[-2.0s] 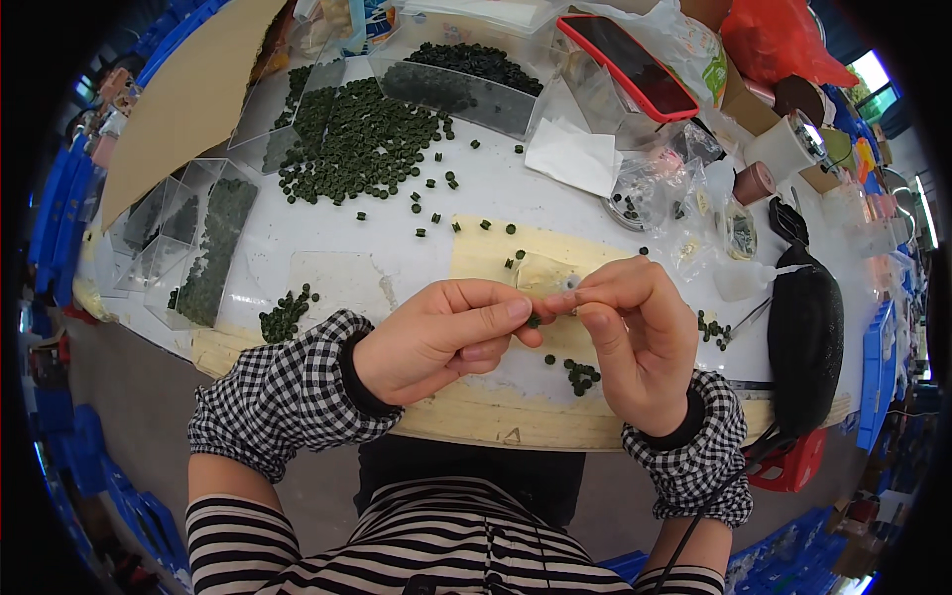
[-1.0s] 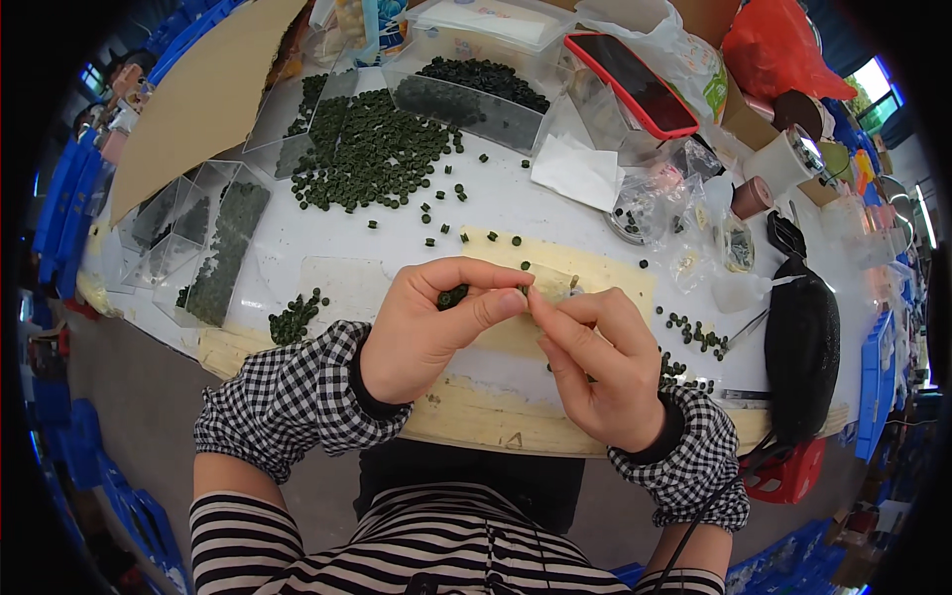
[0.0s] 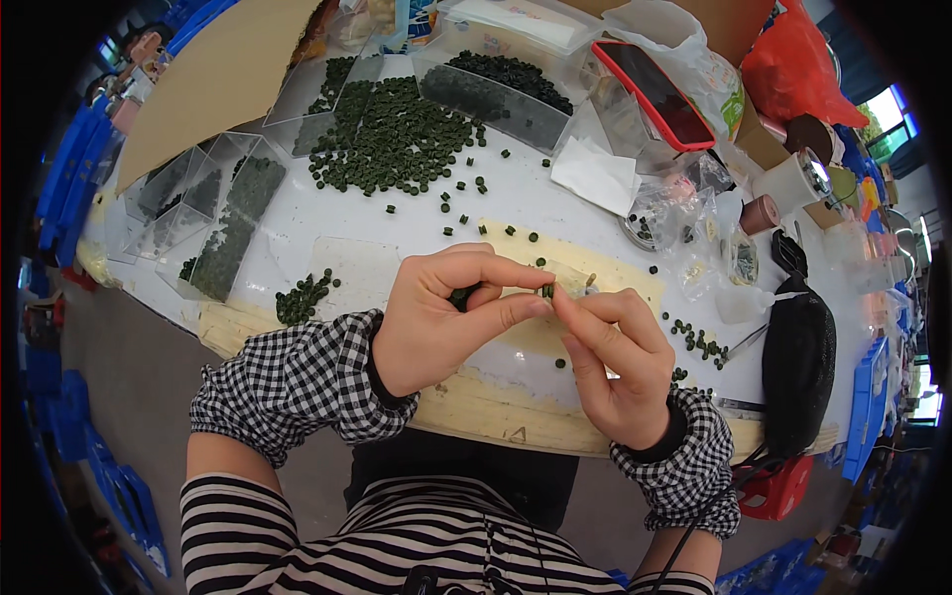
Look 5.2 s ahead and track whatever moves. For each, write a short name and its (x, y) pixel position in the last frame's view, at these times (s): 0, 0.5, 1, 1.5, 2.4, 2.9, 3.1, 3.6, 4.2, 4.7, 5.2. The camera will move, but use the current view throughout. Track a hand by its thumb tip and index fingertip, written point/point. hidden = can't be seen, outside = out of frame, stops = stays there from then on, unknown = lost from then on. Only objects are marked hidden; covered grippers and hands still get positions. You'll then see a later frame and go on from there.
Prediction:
needle applicator with tan hub: (591, 281) (591, 281) (591, 281) (591, 281) (591, 281) (591, 281) (596, 288) (631, 289) (618, 313) (603, 317) (602, 318)
handful of dark green beads: (463, 297) (463, 301) (460, 299) (458, 300) (457, 262) (469, 278) (475, 280) (483, 289) hidden hidden hidden
dark green bead: (547, 292) (549, 300) (552, 299) (552, 300) (524, 249) hidden hidden hidden hidden hidden hidden
left hand: (533, 314)/(547, 280) (534, 317)/(547, 293) (533, 319)/(551, 291) (533, 319)/(553, 287) (511, 246)/(522, 261) (487, 241)/(514, 244) (489, 244)/(524, 248) (506, 250)/(539, 252) (539, 301)/(573, 309) (545, 310)/(580, 318) (543, 307)/(577, 318)
right hand: (565, 334)/(558, 290) (568, 342)/(555, 301) (569, 342)/(557, 301) (571, 339)/(559, 299) (605, 309)/(606, 264) (593, 296)/(602, 273) (613, 291)/(623, 272) (656, 288)/(659, 271) (638, 310)/(639, 288) (614, 317)/(617, 296) (612, 318)/(616, 297)

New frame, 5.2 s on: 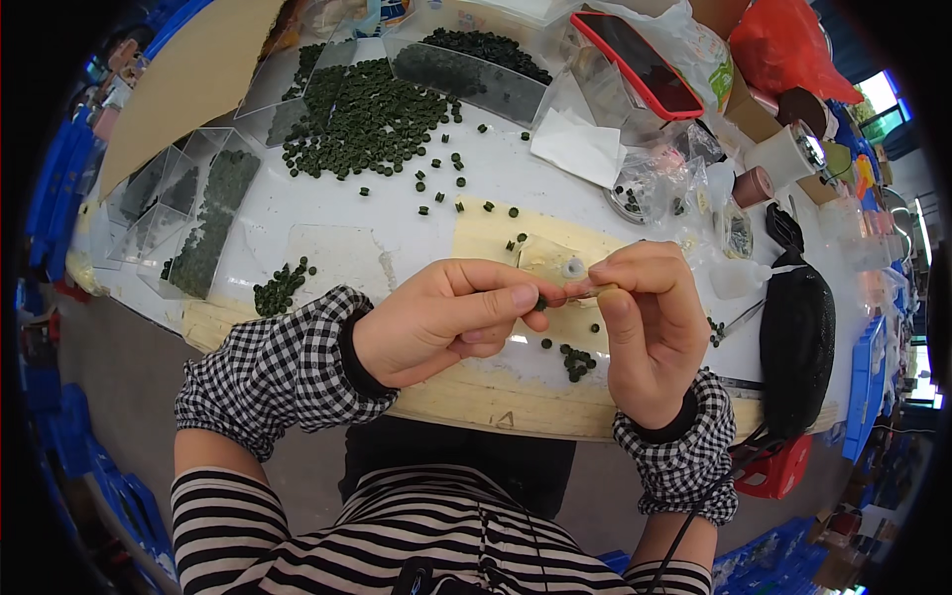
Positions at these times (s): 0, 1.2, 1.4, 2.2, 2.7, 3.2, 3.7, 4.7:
needle applicator with tan hub: (585, 295) (568, 262) (568, 262) (568, 262) (568, 262) (568, 262) (568, 262) (609, 269)
handful of dark green beads: hidden (457, 270) (456, 271) (448, 273) (448, 272) (449, 272) (451, 252) (469, 275)
dark green bead: (540, 303) (532, 271) (533, 269) (531, 274) (532, 276) (533, 275) hidden hidden
left hand: (522, 285)/(560, 295) (517, 288)/(528, 261) (515, 289)/(529, 262) (512, 290)/(527, 272) (513, 291)/(527, 270) (512, 293)/(527, 272) (457, 205)/(490, 228) (481, 219)/(527, 236)
right hand: (596, 295)/(599, 271) (558, 309)/(544, 270) (557, 310)/(543, 270) (548, 321)/(537, 278) (548, 318)/(539, 276) (550, 320)/(540, 279) (596, 277)/(595, 236) (634, 263)/(639, 248)

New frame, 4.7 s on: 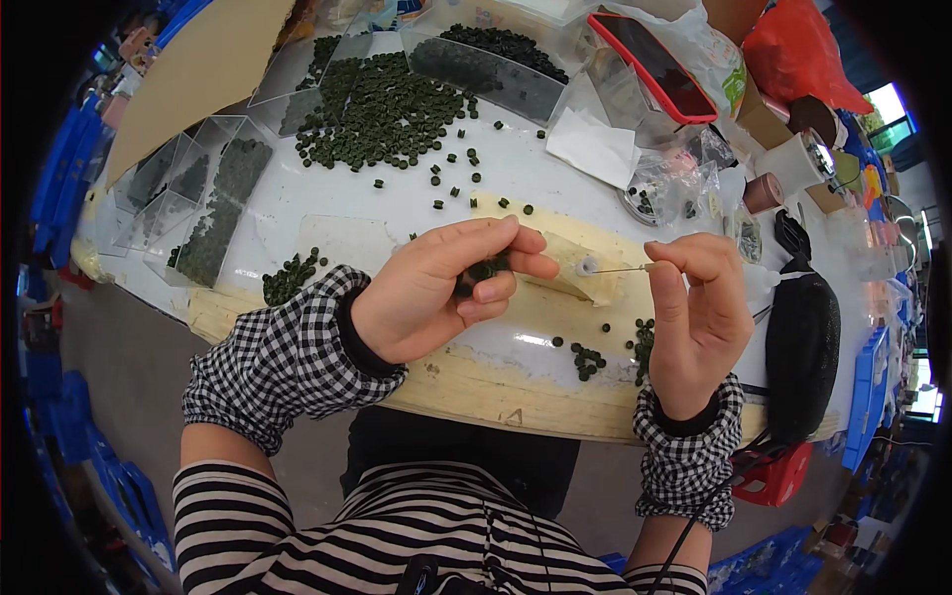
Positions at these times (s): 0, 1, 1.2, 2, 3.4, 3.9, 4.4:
needle applicator with tan hub: (626, 269) (614, 284) (613, 285) (605, 297) (595, 291) (589, 293) (605, 281)
handful of dark green beads: (485, 271) hidden hidden (491, 290) (495, 281) stops
dark green bead: hidden (540, 280) (546, 281) (557, 305) (554, 296) stops
left hand: (499, 215)/(543, 234) (527, 257)/(559, 274) (535, 272)/(565, 272) (541, 306)/(558, 292) (537, 283)/(566, 281) stops
right hand: (650, 265)/(655, 250) (637, 280)/(640, 261) (638, 281)/(640, 262) (635, 287)/(631, 273) (617, 283)/(616, 274) (604, 283)/(607, 275) (630, 271)/(628, 266)

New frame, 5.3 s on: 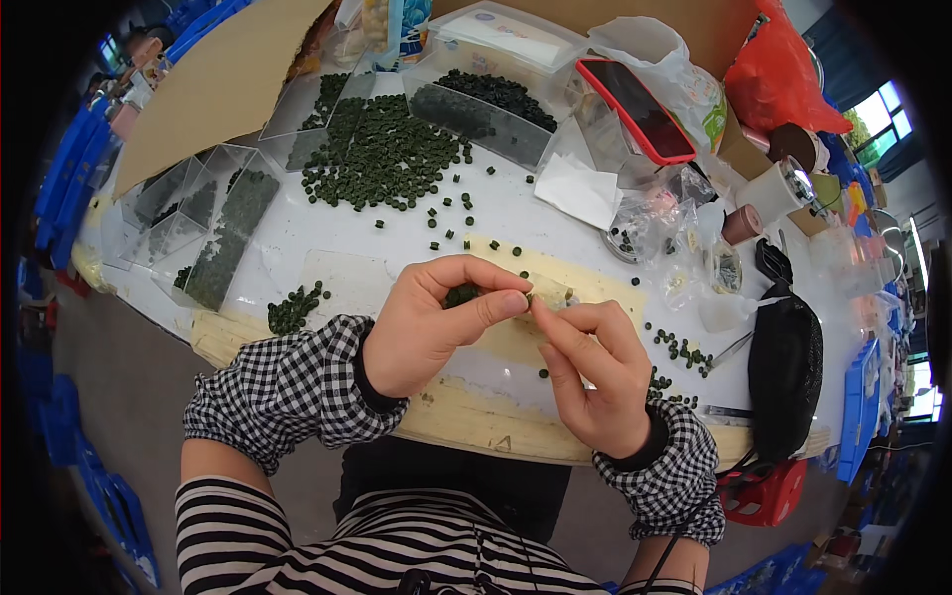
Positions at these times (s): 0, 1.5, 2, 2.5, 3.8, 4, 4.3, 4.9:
handful of dark green beads: (461, 295) (452, 309) (451, 280) (461, 273) stops
dark green bead: (530, 299) (529, 310) (512, 280) (518, 274) (508, 266) stops
left hand: (513, 301)/(523, 292) (510, 325)/(521, 305) (497, 290)/(503, 277) (501, 283)/(510, 269) (493, 274)/(503, 259) stops
right hand: (546, 347)/(537, 305) (549, 355)/(538, 313) (532, 478)/(522, 463) outside outside outside outside outside

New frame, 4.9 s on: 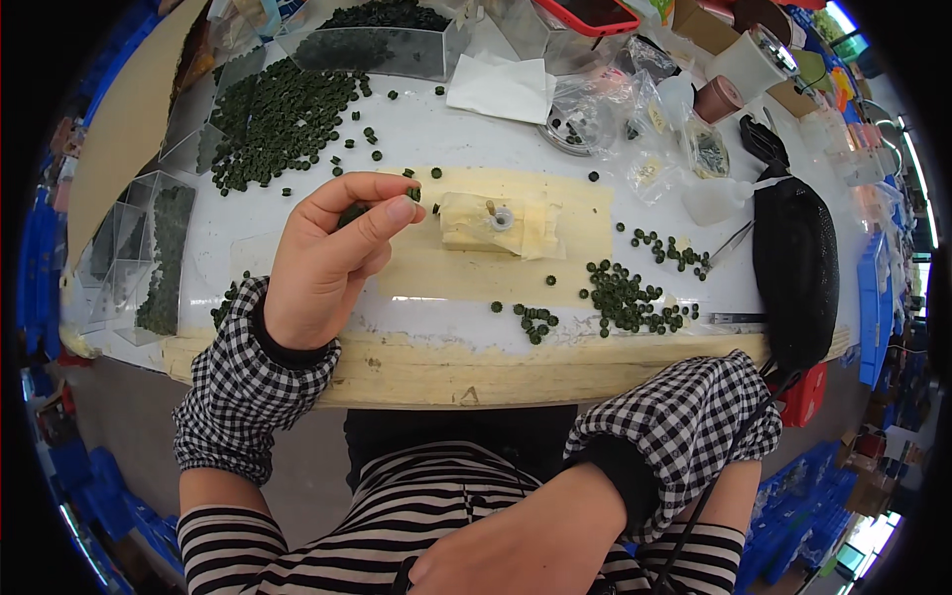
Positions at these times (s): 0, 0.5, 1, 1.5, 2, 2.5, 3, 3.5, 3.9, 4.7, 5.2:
handful of dark green beads: (354, 214) (353, 216) (361, 220) (361, 241) (356, 252) (354, 269) (361, 256) (355, 265) (376, 307) (365, 287) (359, 274)
dark green bead: (414, 195) (413, 197) (424, 201) (449, 223) (448, 230) (450, 246) (450, 239) (452, 245) (462, 232) (466, 229) (453, 238)
left hand: (394, 207)/(408, 188) (394, 211)/(407, 190) (406, 215)/(417, 197) (436, 247)/(440, 225) (434, 256)/(437, 229) (427, 272)/(438, 244) (437, 264)/(445, 234) (430, 268)/(440, 232) (429, 285)/(448, 221) (436, 277)/(454, 220) (431, 266)/(437, 238)
right hand: outside outside outside (514, 262)/(492, 231) (491, 279)/(456, 226) (490, 303)/(447, 249) (495, 287)/(450, 236) (491, 288)/(450, 239) (491, 283)/(455, 234) (499, 287)/(460, 235) (493, 281)/(457, 232)

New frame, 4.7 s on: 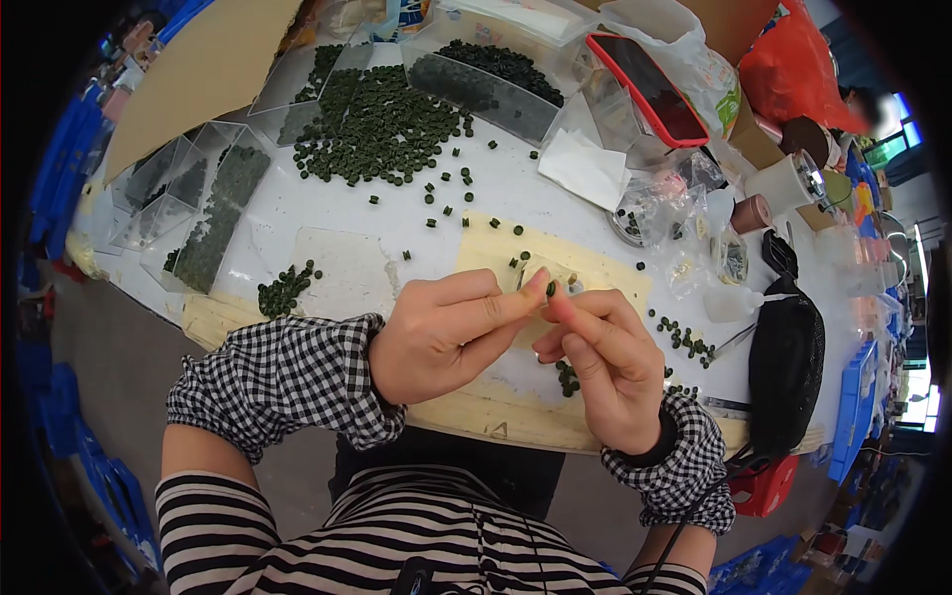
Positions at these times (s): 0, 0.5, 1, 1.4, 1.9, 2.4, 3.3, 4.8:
handful of dark green beads: (449, 314) (446, 301) (455, 335) hidden hidden hidden (444, 314) (444, 312)
dark green bead: (550, 290) (539, 294) (544, 290) (551, 299) (554, 293) (554, 294) (537, 311) (534, 308)
left hand: (509, 322)/(544, 280) (512, 312)/(525, 291) (513, 331)/(544, 282) (507, 333)/(550, 289) (508, 330)/(549, 277) (510, 324)/(547, 278) (516, 330)/(528, 299) (518, 328)/(525, 296)

